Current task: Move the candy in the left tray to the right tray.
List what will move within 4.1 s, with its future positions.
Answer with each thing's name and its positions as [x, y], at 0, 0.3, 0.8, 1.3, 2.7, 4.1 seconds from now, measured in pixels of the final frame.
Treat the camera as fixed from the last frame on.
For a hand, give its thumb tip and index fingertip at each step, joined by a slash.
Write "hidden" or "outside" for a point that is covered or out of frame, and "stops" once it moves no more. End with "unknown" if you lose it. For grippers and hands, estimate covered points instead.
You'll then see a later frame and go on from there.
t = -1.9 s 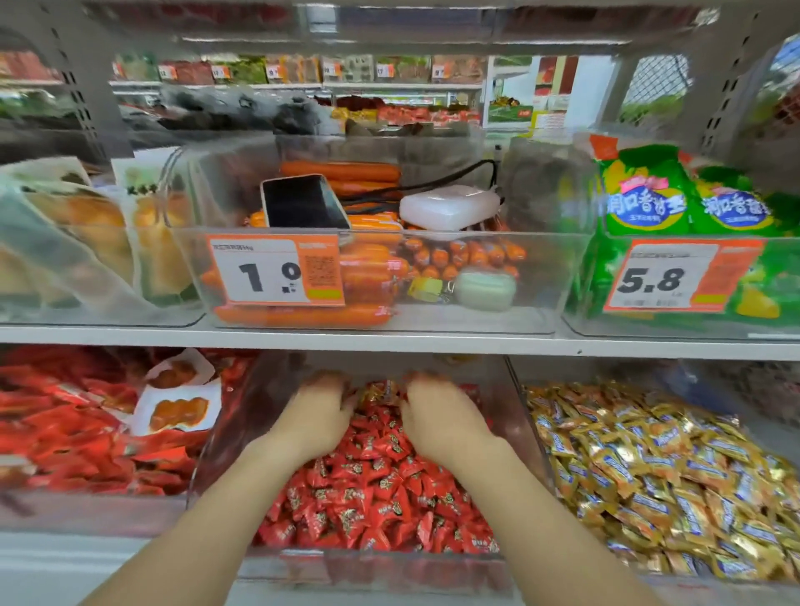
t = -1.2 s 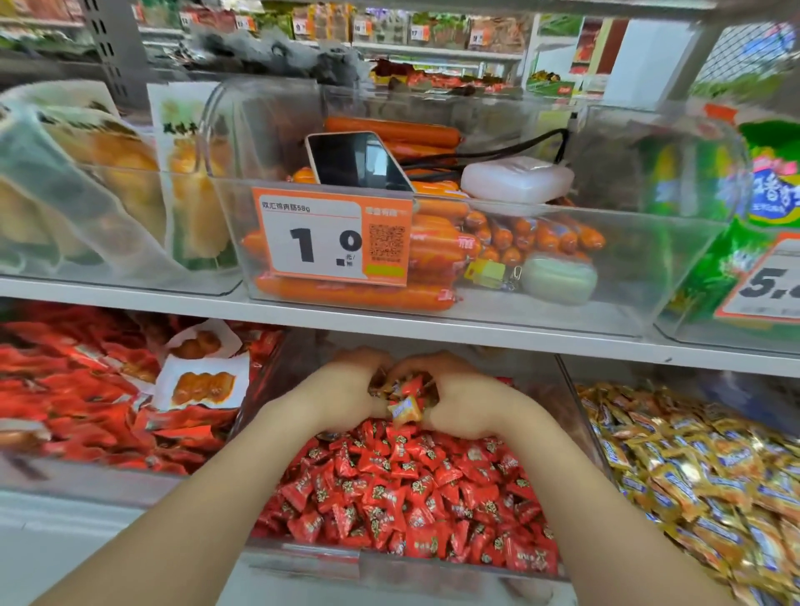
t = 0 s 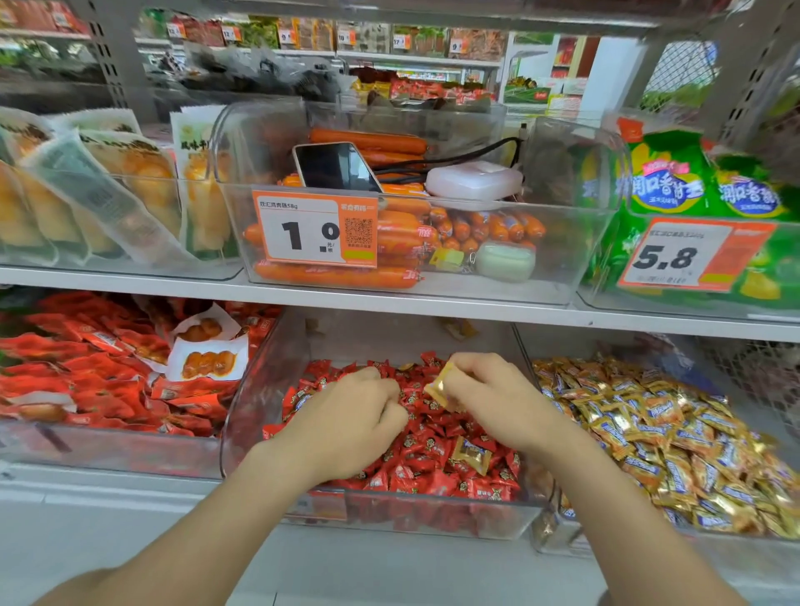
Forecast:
gold-wrapped candy: [442, 386] [467, 381] hidden hidden hidden hidden
gold-wrapped candy: [471, 455] [471, 455] [437, 417] hidden hidden hidden
left hand: [399, 400]/[380, 424] [423, 398]/[444, 405] [429, 429]/[426, 420] [349, 365]/[324, 408] [337, 359]/[321, 391] [363, 359]/[355, 363]
right hand: [441, 380]/[456, 405] [475, 363]/[497, 395] [488, 367]/[517, 398] [414, 356]/[391, 368] [388, 389]/[387, 383] [386, 370]/[397, 371]

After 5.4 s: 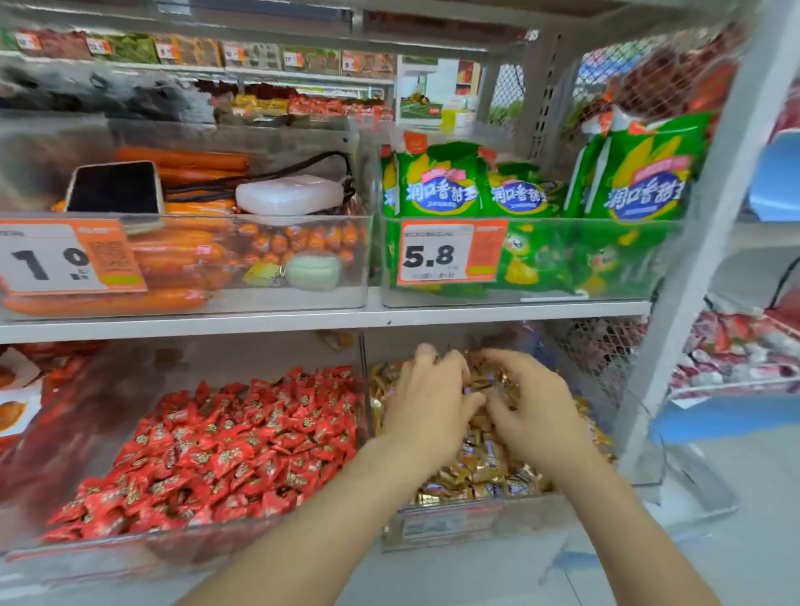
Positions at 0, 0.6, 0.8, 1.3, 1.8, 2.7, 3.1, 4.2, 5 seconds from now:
handful of red-wrapped candies: hidden hidden hidden [240, 392] [224, 396] [214, 462] hidden hidden hidden
gold-wrapped candy: hidden hidden hidden hidden hidden [192, 489] [187, 465] hidden hidden
left hand: [484, 395]/[467, 382] [231, 403]/[215, 402] [207, 392]/[187, 403] [215, 377]/[224, 389] [207, 364]/[225, 360] [187, 506]/[204, 454] [189, 479]/[200, 460] [178, 387]/[182, 409] [190, 388]/[204, 393]
right hand: [490, 396]/[482, 360] [310, 404]/[285, 399] [267, 406]/[264, 401] [248, 406]/[252, 384] [240, 432]/[224, 375] [242, 451]/[212, 432] [249, 464]/[229, 448] [242, 389]/[234, 390] [257, 421]/[256, 419]

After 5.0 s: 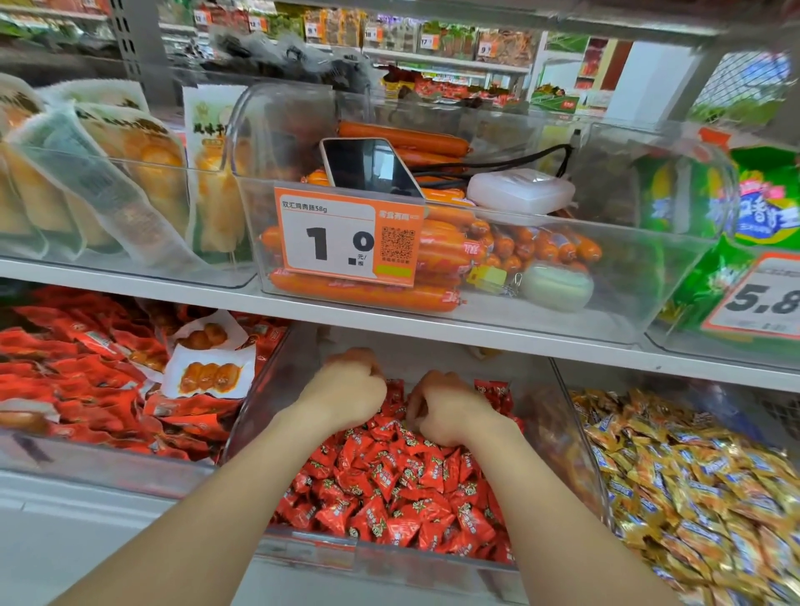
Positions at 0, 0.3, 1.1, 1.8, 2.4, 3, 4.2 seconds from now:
left hand: [372, 380]/[379, 386] [376, 385]/[381, 394] [446, 427]/[449, 400] [424, 368]/[403, 386] [429, 407]/[426, 393] [458, 391]/[440, 392] [429, 431]/[394, 415]
right hand: [416, 424]/[413, 421] [418, 399]/[430, 408] [499, 395]/[474, 394] [465, 389]/[467, 384] [445, 388]/[456, 394] [485, 392]/[476, 423] [531, 450]/[503, 428]

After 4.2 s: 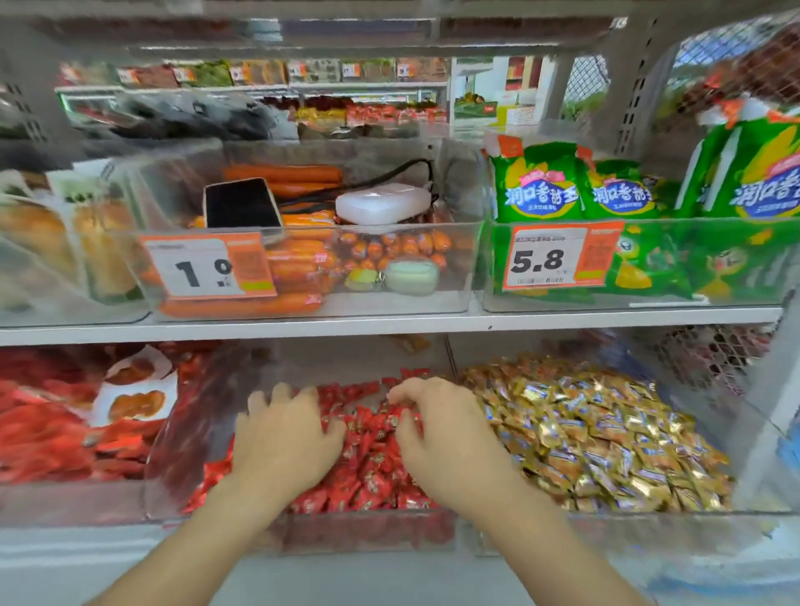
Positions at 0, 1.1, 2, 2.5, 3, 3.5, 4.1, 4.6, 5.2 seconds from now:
left hand: [337, 417]/[313, 411] [315, 395]/[329, 386] [333, 422]/[324, 391] [300, 409]/[270, 423] [310, 416]/[308, 409] [321, 374]/[308, 387] [311, 406]/[319, 395] [310, 374]/[289, 393] [303, 419]/[292, 406]
right hand: [406, 413]/[388, 401] [386, 393]/[393, 386] [328, 389]/[308, 390] [399, 400]/[388, 388] [405, 409]/[406, 387] [393, 392]/[393, 392] [396, 423]/[393, 403] [369, 372]/[377, 388] [341, 432]/[355, 439]

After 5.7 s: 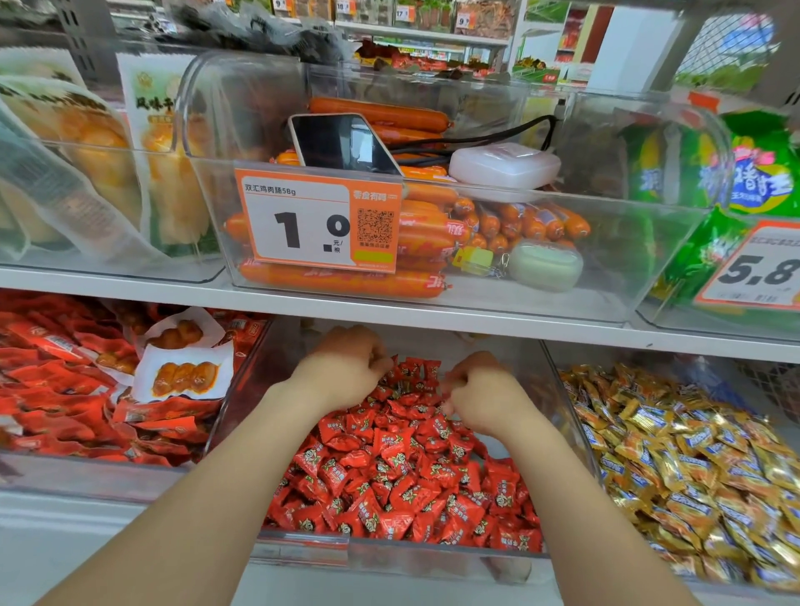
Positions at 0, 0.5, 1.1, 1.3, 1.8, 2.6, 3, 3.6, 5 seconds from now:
gold-wrapped candy: hidden hidden hidden hidden hidden [379, 368] [356, 360] [354, 363] hidden
left hand: [391, 357]/[380, 371] [374, 397]/[385, 394] [374, 368]/[372, 378] [375, 351]/[363, 364] [377, 382]/[392, 370] [385, 381]/[390, 367] [374, 363]/[369, 366] [387, 359]/[384, 375] [738, 476]/[668, 389]
right hand: [454, 385]/[453, 394] [435, 416]/[452, 391] [442, 409]/[461, 409] [445, 392]/[456, 404] [432, 361]/[435, 389] [404, 401]/[417, 394] [435, 366]/[450, 393] [411, 408]/[426, 394] [744, 429]/[734, 410]

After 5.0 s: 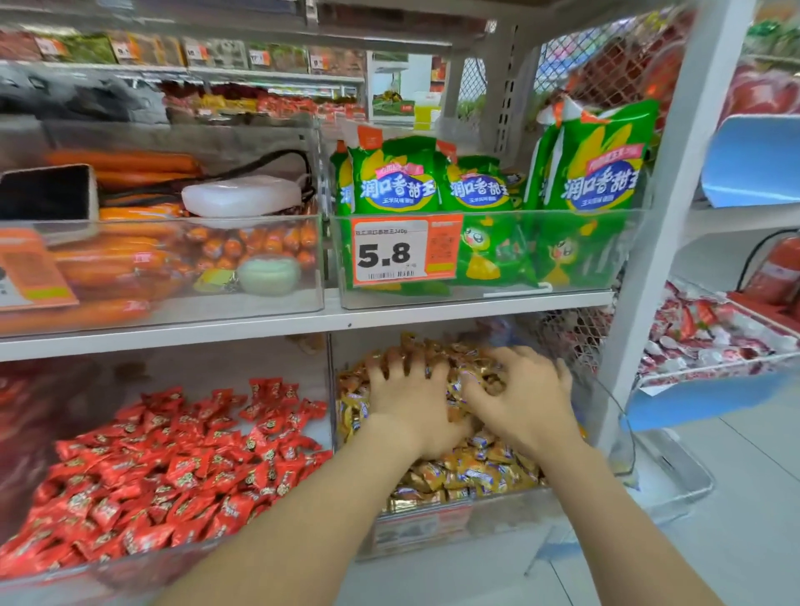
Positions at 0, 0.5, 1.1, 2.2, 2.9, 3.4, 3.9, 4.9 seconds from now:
gold-wrapped candy: hidden hidden hidden hidden hidden hidden [226, 461] [258, 414]
left hand: [479, 416]/[442, 359] [201, 452]/[158, 433] [186, 530]/[175, 428] [199, 539]/[192, 477] [137, 457]/[180, 424] [190, 477]/[201, 464] [167, 407]/[168, 424] [253, 430]/[249, 409]
right hand: [469, 377]/[480, 364] [259, 465]/[234, 451] [265, 448]/[256, 417] [240, 530]/[285, 414] [237, 443]/[210, 422] [252, 464]/[216, 455] [240, 424]/[220, 436] [261, 420]/[257, 397]

